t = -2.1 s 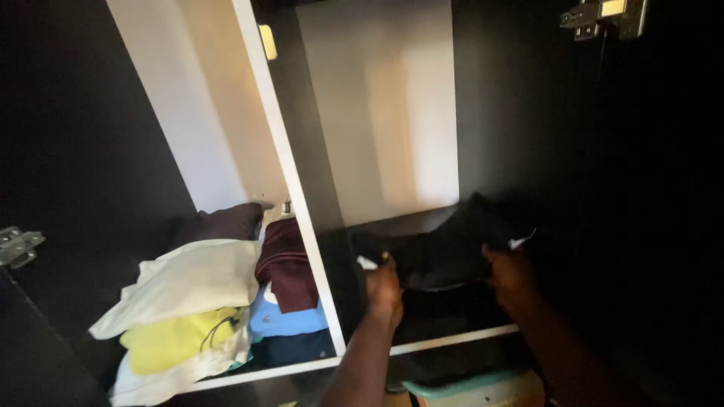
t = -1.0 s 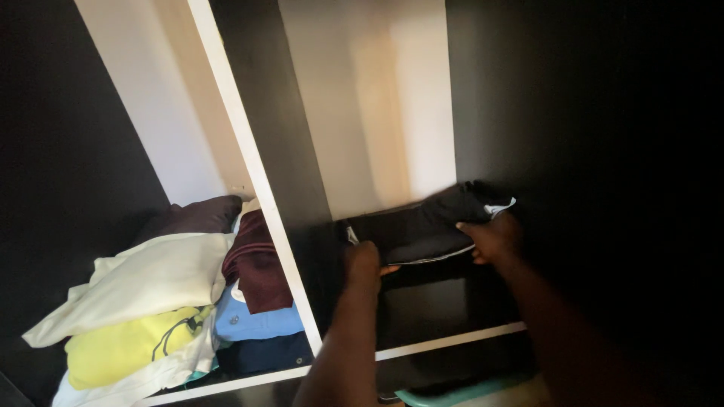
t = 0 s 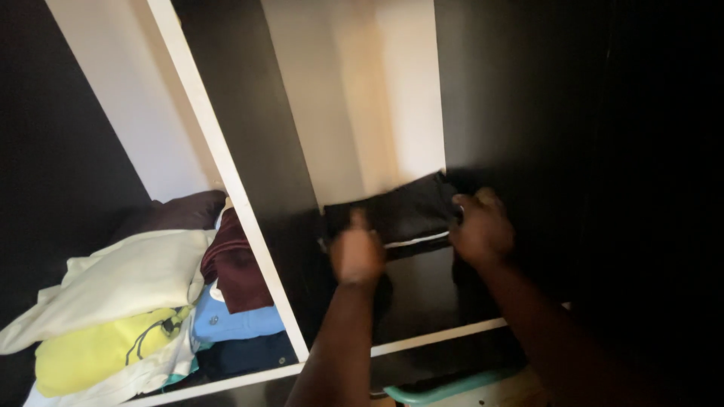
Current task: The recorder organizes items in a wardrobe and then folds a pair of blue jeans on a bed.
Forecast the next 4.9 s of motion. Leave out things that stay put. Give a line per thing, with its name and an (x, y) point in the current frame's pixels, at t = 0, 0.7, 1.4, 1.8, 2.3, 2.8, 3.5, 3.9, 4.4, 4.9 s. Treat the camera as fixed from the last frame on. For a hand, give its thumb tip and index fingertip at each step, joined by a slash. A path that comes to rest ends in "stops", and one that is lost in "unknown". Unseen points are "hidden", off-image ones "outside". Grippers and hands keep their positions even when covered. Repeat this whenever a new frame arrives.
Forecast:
folded black garment with white trim: (396, 216) (392, 176) (359, 183) (359, 183) (359, 183) (359, 183) (359, 183) (359, 183) hidden hidden
left hand: (376, 235)/(356, 219) (392, 195)/(370, 192) (370, 196)/(347, 170) (364, 193)/(348, 159) (366, 228)/(349, 191) (453, 389)/(433, 247) unknown
right hand: (453, 226)/(457, 197) (426, 196)/(441, 178) (389, 196)/(400, 164) (380, 186)/(384, 146) (380, 210)/(385, 168) (504, 317)/(548, 204) unknown

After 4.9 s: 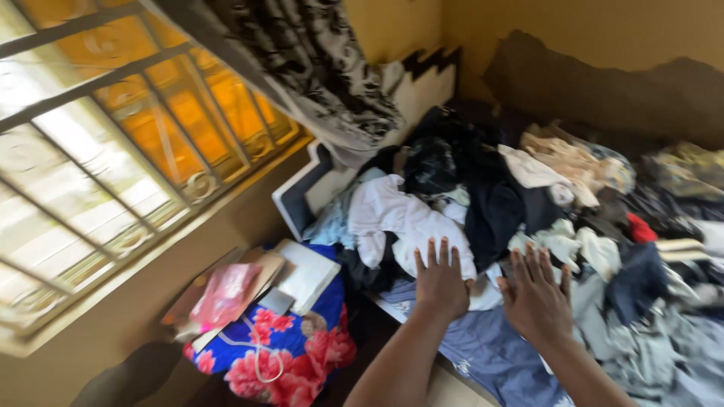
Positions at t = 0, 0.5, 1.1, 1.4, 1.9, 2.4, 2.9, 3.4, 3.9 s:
blue jeans: (633, 350) (633, 350) (633, 350) (633, 350) (633, 350) (633, 350) (633, 350) (690, 300) (702, 283)
left hand: (471, 282)/(453, 245) (497, 274)/(479, 242) (500, 267)/(493, 239) (513, 263)/(507, 238) (547, 249)/(538, 228) (620, 298)/(635, 281) (627, 334)/(647, 329) (623, 322)/(631, 317) (607, 309)/(611, 300)
right hand: (499, 279)/(517, 248) (538, 288)/(562, 261) (532, 282)/(560, 265) (541, 271)/(565, 256) (568, 259)/(588, 250) (635, 298)/(659, 296) (646, 339)/(666, 340) (624, 336)/(663, 349) (680, 328)/(677, 342)

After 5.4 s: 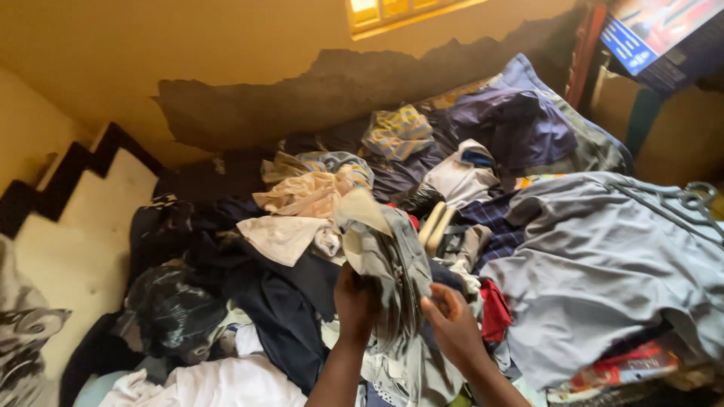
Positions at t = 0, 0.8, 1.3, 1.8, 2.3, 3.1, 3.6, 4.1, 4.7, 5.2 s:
blue jeans: (394, 277) (371, 319) (365, 328) (355, 341) (360, 357) (384, 351) (383, 360) (383, 355) (385, 357) (364, 352)
left hand: (372, 278)/(371, 262) (338, 347)/(341, 335) (326, 320)/(335, 317) (302, 346)/(299, 340) (277, 361)/(283, 339) (356, 285)/(356, 291) (373, 323)/(378, 319) (355, 336)/(349, 325) (359, 340)/(345, 322) (305, 330)/(308, 305)
right hand: (424, 302)/(428, 290) (385, 341)/(378, 330) (346, 341)/(355, 323) (356, 335)/(360, 319) (381, 331)/(383, 318) (390, 307)/(391, 313) (376, 313)/(366, 315) (364, 306)/(366, 298) (376, 289)/(373, 291) (341, 322)/(336, 308)

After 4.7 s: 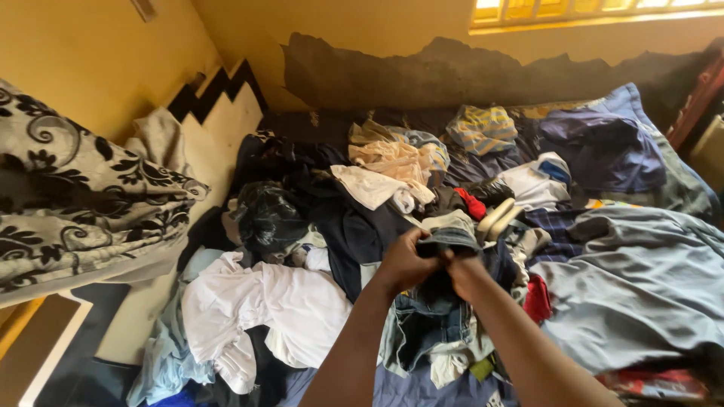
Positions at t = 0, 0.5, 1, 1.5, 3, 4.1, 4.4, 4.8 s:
blue jeans: (430, 303) (417, 290) (410, 284) (407, 285) (407, 231) (405, 284) stops
left hand: (449, 257)/(437, 245) (410, 239)/(413, 225) (424, 258)/(396, 219) (402, 291)/(389, 263) (345, 244)/(327, 214) (422, 258)/(417, 256) (399, 240)/(402, 243) (411, 224)/(409, 216)
right hand: (444, 245)/(441, 246) (434, 244)/(430, 235) (422, 208)/(434, 204) (434, 182)/(424, 169) (460, 141)/(440, 129) (424, 213)/(421, 213) (418, 221)/(413, 212) (435, 220)/(428, 223)

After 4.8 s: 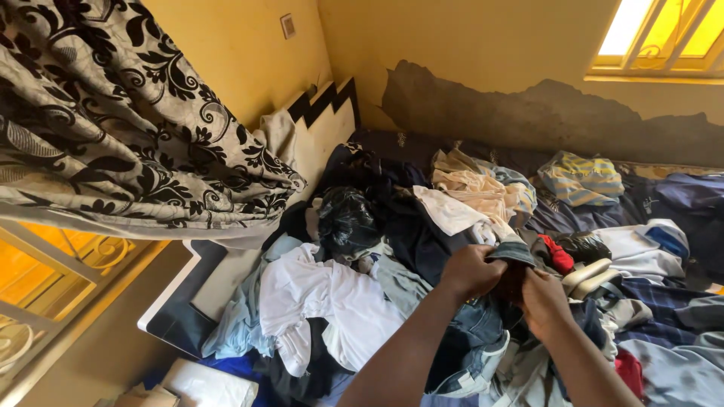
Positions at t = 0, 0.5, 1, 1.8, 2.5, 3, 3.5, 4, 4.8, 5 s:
blue jeans: (481, 322) (501, 333) (501, 324) (510, 334) (514, 352) (480, 331) (460, 323) (461, 336) (464, 336) (460, 342)
left hand: (503, 262)/(499, 255) (535, 287)/(546, 277) (509, 283)/(508, 263) (514, 298)/(522, 288) (528, 312)/(539, 302) (464, 278)/(475, 268) (425, 263)/(420, 260) (486, 274)/(476, 271) (473, 255)/(473, 262) (484, 264)/(481, 266)
right hand: (522, 265)/(513, 267) (513, 288)/(506, 297) (514, 283)/(506, 292) (534, 352)/(524, 357) (523, 378)/(512, 378) (477, 299)/(469, 300) (492, 292)/(482, 291) (504, 266)/(503, 264) (478, 297)/(474, 294) (471, 322)/(477, 322)

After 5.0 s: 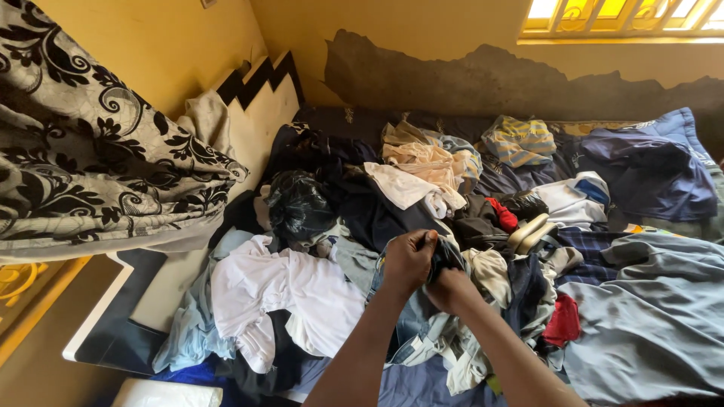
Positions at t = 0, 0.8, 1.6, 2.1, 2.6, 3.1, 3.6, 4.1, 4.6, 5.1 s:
blue jeans: (421, 311) (438, 323) (431, 317) (422, 297) (428, 312) (431, 320) (431, 310) (431, 318) (439, 313) (443, 312)
left hand: (436, 234)/(434, 236) (461, 251)/(460, 248) (445, 255)/(447, 247) (393, 232)/(387, 232) (428, 244)/(425, 247) (438, 259)/(438, 261) (414, 268)/(408, 251) (443, 259)/(430, 261) (433, 266)/(428, 263) (442, 272)/(444, 264)
right hand: (430, 289)/(436, 288) (446, 304)/(441, 301) (451, 278)/(440, 281) (445, 260)/(438, 238) (438, 260)/(434, 250) (439, 302)/(444, 302) (442, 287)/(430, 280) (431, 287)/(429, 270) (433, 290)/(438, 277) (446, 292)/(442, 291)

